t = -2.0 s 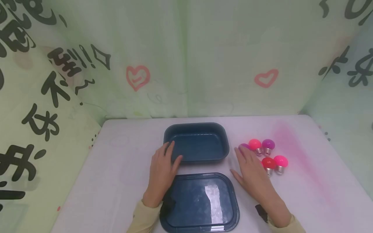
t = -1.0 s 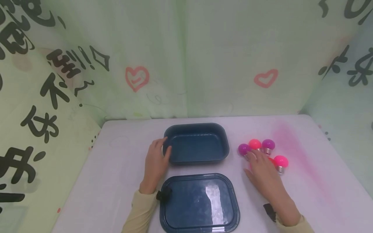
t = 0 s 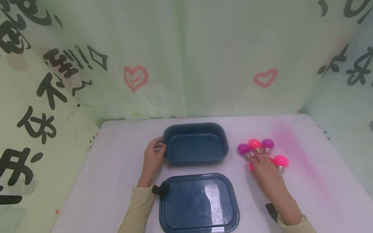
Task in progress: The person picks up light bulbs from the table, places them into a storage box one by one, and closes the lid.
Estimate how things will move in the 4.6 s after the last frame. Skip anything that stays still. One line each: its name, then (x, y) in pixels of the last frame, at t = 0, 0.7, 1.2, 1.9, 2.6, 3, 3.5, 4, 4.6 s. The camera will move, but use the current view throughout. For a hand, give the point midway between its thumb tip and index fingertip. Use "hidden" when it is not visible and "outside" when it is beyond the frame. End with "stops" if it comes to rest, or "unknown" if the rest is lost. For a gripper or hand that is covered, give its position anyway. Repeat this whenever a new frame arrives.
hot pink light bulb: (252, 166) (251, 166) (251, 165) (247, 159) (236, 154) (227, 151) (216, 145) (205, 142) (193, 143)
right hand: (253, 164) (253, 164) (252, 163) (248, 160) (237, 156) (228, 151) (218, 146) (208, 143) (197, 142)

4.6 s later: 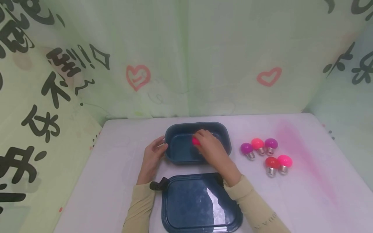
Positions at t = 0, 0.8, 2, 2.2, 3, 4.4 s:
hot pink light bulb: (196, 141) (187, 145) (190, 148) (195, 149) (203, 153) (203, 153)
right hand: (199, 141) (190, 144) (192, 143) (195, 142) (214, 141) (245, 144)

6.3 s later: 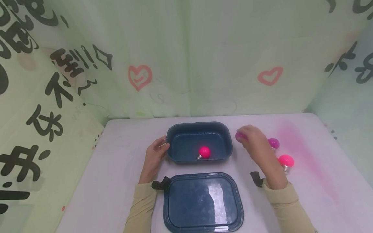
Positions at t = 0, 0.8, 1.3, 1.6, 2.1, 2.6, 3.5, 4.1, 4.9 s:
purple light bulb: (241, 137) (226, 133) (219, 136) (217, 138) (215, 142) (214, 144) (221, 148) stops
right hand: (241, 137) (227, 133) (221, 135) (219, 138) (217, 140) (216, 143) (223, 139) (238, 136) (252, 139)

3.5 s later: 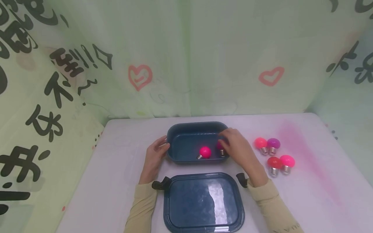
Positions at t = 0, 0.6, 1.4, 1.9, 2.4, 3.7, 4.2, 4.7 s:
coral pink light bulb: (261, 144) (261, 144) (258, 143) (257, 142) (256, 143) (238, 136) (226, 137) (216, 140)
right hand: (224, 138) (239, 135) (253, 138) (257, 139) (258, 142) (240, 137) (228, 137) (219, 140)

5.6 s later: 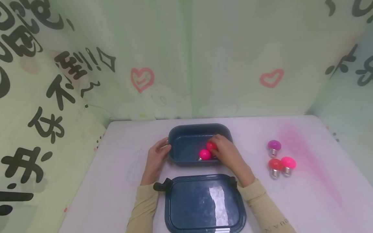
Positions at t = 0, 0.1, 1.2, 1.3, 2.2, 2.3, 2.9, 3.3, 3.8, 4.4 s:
right hand: (215, 146) (214, 146) (222, 144) (224, 144) (245, 147) (248, 148) (260, 152) (267, 155) (269, 160) (269, 164)

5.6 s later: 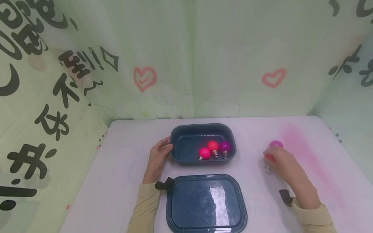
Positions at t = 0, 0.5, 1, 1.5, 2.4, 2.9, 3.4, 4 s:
red light bulb: (269, 159) (259, 154) (250, 149) (238, 145) (214, 145) (202, 146) (196, 148) (193, 151)
right hand: (266, 159) (257, 152) (248, 148) (236, 144) (214, 142) (202, 145) (196, 147) (194, 151)

